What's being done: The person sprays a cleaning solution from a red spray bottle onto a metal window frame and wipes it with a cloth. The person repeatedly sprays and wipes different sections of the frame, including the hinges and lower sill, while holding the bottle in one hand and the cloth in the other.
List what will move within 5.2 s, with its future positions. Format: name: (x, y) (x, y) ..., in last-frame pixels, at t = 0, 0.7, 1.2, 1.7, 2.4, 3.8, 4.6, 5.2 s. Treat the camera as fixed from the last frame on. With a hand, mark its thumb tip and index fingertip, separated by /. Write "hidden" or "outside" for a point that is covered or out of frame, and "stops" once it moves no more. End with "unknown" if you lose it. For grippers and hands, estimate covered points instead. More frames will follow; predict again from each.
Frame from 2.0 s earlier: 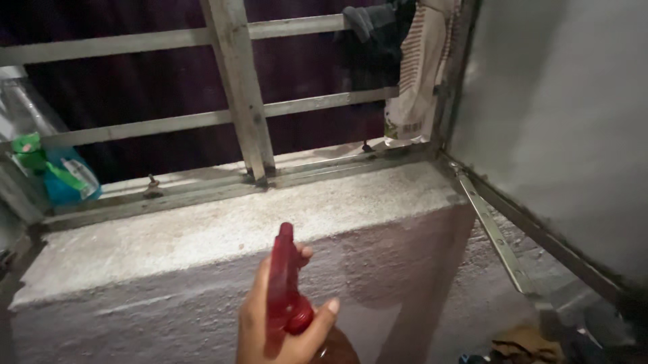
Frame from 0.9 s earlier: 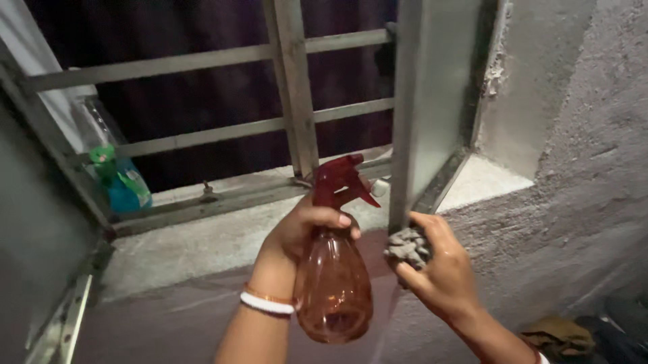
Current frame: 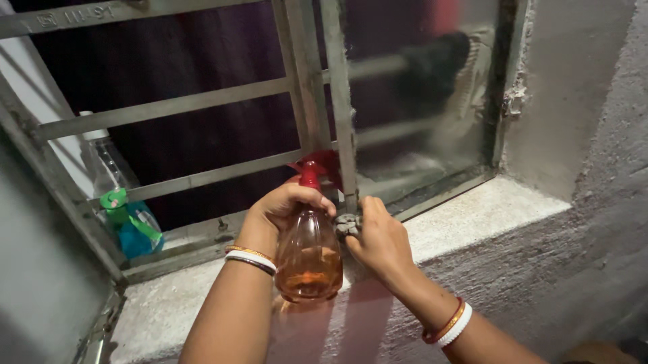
red spray bottle: (310, 241) (318, 262) outside outside outside (320, 350) (340, 310) (344, 291)
grey cleaning cloth: (347, 224) (343, 222) (337, 227) outside outside (340, 272) (366, 233) (374, 220)
metal-framed frosted glass window panel: (425, 106) (436, 107) (444, 115) stops
metal-framed frosted glass window panel: (43, 253) (43, 253) (43, 253) (43, 253) (43, 253) (194, 180) (200, 147) (205, 147)
left hand: (320, 201)/(323, 194) (336, 221)/(323, 181) outside/(211, 302) outside outside (345, 340)/(305, 273) (358, 266)/(337, 223) (357, 239)/(341, 211)
right hand: (351, 236)/(363, 207) (348, 228)/(359, 206) (335, 235)/(330, 213) outside outside (317, 256)/(297, 237) (359, 222)/(349, 197) (373, 212)/(364, 178)

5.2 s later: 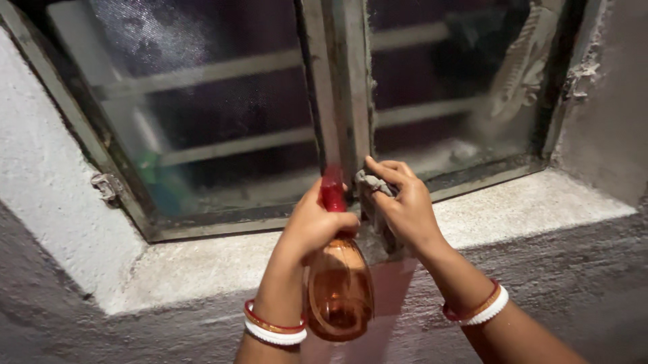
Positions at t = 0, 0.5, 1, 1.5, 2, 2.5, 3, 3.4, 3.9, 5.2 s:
red spray bottle: (338, 268) (334, 261) (348, 295) (366, 292) (361, 294) (362, 301) (370, 301) (390, 274) (426, 241) (465, 163)
grey cleaning cloth: (376, 200) (378, 180) (369, 214) (386, 201) (411, 191) (410, 190) (388, 205) (403, 183) (487, 94) outside
left hand: (354, 218)/(344, 189) (351, 219)/(333, 188) (368, 248)/(346, 209) (389, 251)/(368, 213) (386, 260)/(363, 225) (386, 260)/(369, 222) (392, 270)/(373, 235) (425, 243)/(408, 199) (473, 198)/(450, 166) (532, 92)/(497, 54)
right hand: (375, 192)/(368, 157) (381, 177)/(383, 147) (367, 216)/(362, 191) (394, 209)/(379, 190) (426, 195)/(403, 189) (429, 195)/(411, 188) (406, 219)/(382, 206) (426, 204)/(406, 185) (484, 126)/(494, 79) (539, 29)/outside

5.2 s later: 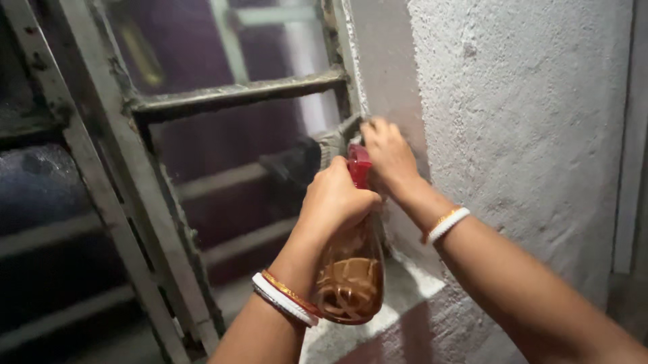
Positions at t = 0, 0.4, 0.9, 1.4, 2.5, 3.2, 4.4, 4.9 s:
red spray bottle: (350, 258) (358, 246) (389, 213) (363, 227) (333, 224) (317, 216) (277, 237) (249, 275)
grey cleaning cloth: (351, 128) (356, 143) (367, 122) (379, 101) (350, 64) (304, 74) (286, 118) (245, 178)
left hand: (376, 199)/(347, 176) (383, 192)/(359, 169) (412, 161)/(390, 147) (392, 172)/(361, 147) (358, 167)/(326, 140) (338, 157)/(310, 140) (297, 175)/(272, 159) (262, 208)/(233, 192)
right hand: (367, 157)/(364, 125) (356, 176)/(359, 165) (380, 164)/(387, 154) (368, 129)/(372, 114) (353, 96)/(348, 67) (321, 116)/(307, 86) (305, 117)/(280, 94) (275, 196)/(254, 184)

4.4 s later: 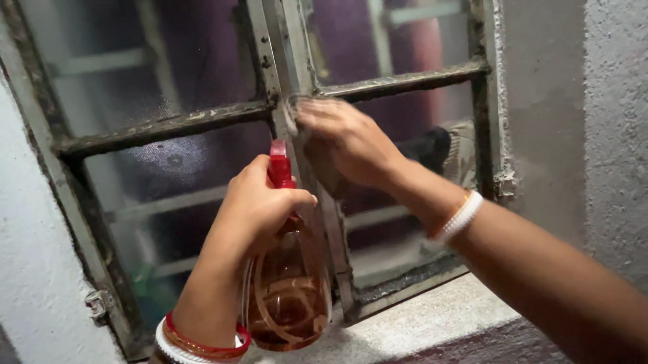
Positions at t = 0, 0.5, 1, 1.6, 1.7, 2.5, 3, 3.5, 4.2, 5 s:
red spray bottle: (286, 268) (256, 305) (258, 322) (240, 340) (233, 344) outside outside outside outside outside
grey cleaning cloth: (309, 136) (275, 198) (262, 171) (292, 311) (292, 323) (191, 349) (120, 345) (63, 363) (117, 353) (240, 319)
left hand: (311, 200)/(289, 182) (275, 234)/(252, 215) (280, 248)/(256, 231) (263, 265)/(238, 248) (257, 270)/(235, 253) (162, 322)/(140, 284) outside outside outside outside
right hand: (331, 135)/(302, 112) (304, 218)/(285, 205) (296, 194)/(273, 175) (313, 324)/(296, 319) (313, 324)/(295, 324) (230, 358)/(201, 353) outside/(123, 353) outside outside (259, 316)/(254, 321)

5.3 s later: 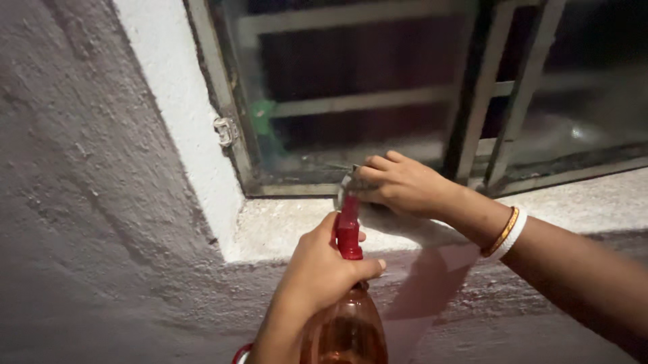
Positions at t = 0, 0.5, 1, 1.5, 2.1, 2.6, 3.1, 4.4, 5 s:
red spray bottle: (346, 308) (378, 308) (390, 304) (405, 295) (430, 257) (463, 221) (505, 159) (470, 61) (339, 125)
grey cleaning cloth: (351, 186) (362, 187) (409, 186) (462, 169) (463, 179) (497, 121) outside outside outside
left hand: (382, 265)/(355, 234) (410, 268)/(379, 245) (423, 269)/(393, 238) (442, 264)/(411, 231) (477, 229)/(441, 187) (521, 182)/(480, 144) (581, 95)/(535, 58) outside (379, 59)/(336, 14)
right hand: (373, 203)/(352, 196) (386, 199)/(367, 193) (428, 199)/(422, 192) (467, 188)/(473, 182) (482, 191)/(459, 174) (508, 144)/(494, 108) (569, 28)/outside outside outside

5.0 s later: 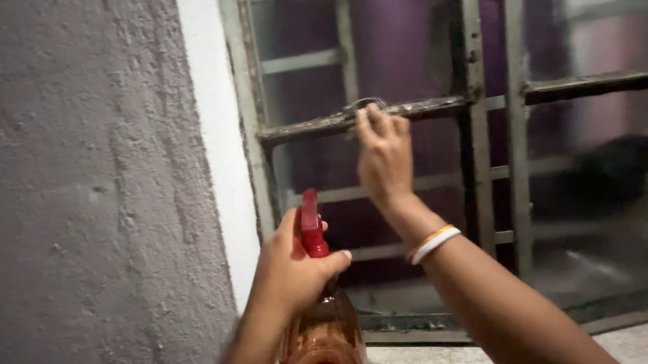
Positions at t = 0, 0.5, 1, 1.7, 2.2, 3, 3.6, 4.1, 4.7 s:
red spray bottle: (322, 308) (264, 317) (225, 334) (222, 317) (215, 318) (212, 335) (206, 357) outside outside
grey cleaning cloth: (362, 111) (285, 121) (217, 124) (243, 195) (216, 129) (211, 149) (222, 195) (208, 185) (216, 166)
left hand: (348, 256)/(318, 226) (294, 287)/(268, 254) (252, 305)/(233, 269) (237, 235)/(200, 219) (234, 241)/(204, 224) (238, 257)/(205, 239) (234, 274)/(204, 253) (236, 280)/(203, 258) (252, 294)/(222, 269)
right hand: (368, 136)/(359, 109) (291, 144)/(286, 120) (229, 156)/(214, 130) (252, 209)/(239, 185) (243, 153)/(220, 123) (228, 182)/(212, 158) (238, 207)/(229, 200) (205, 231)/(202, 186) (225, 205)/(213, 171)

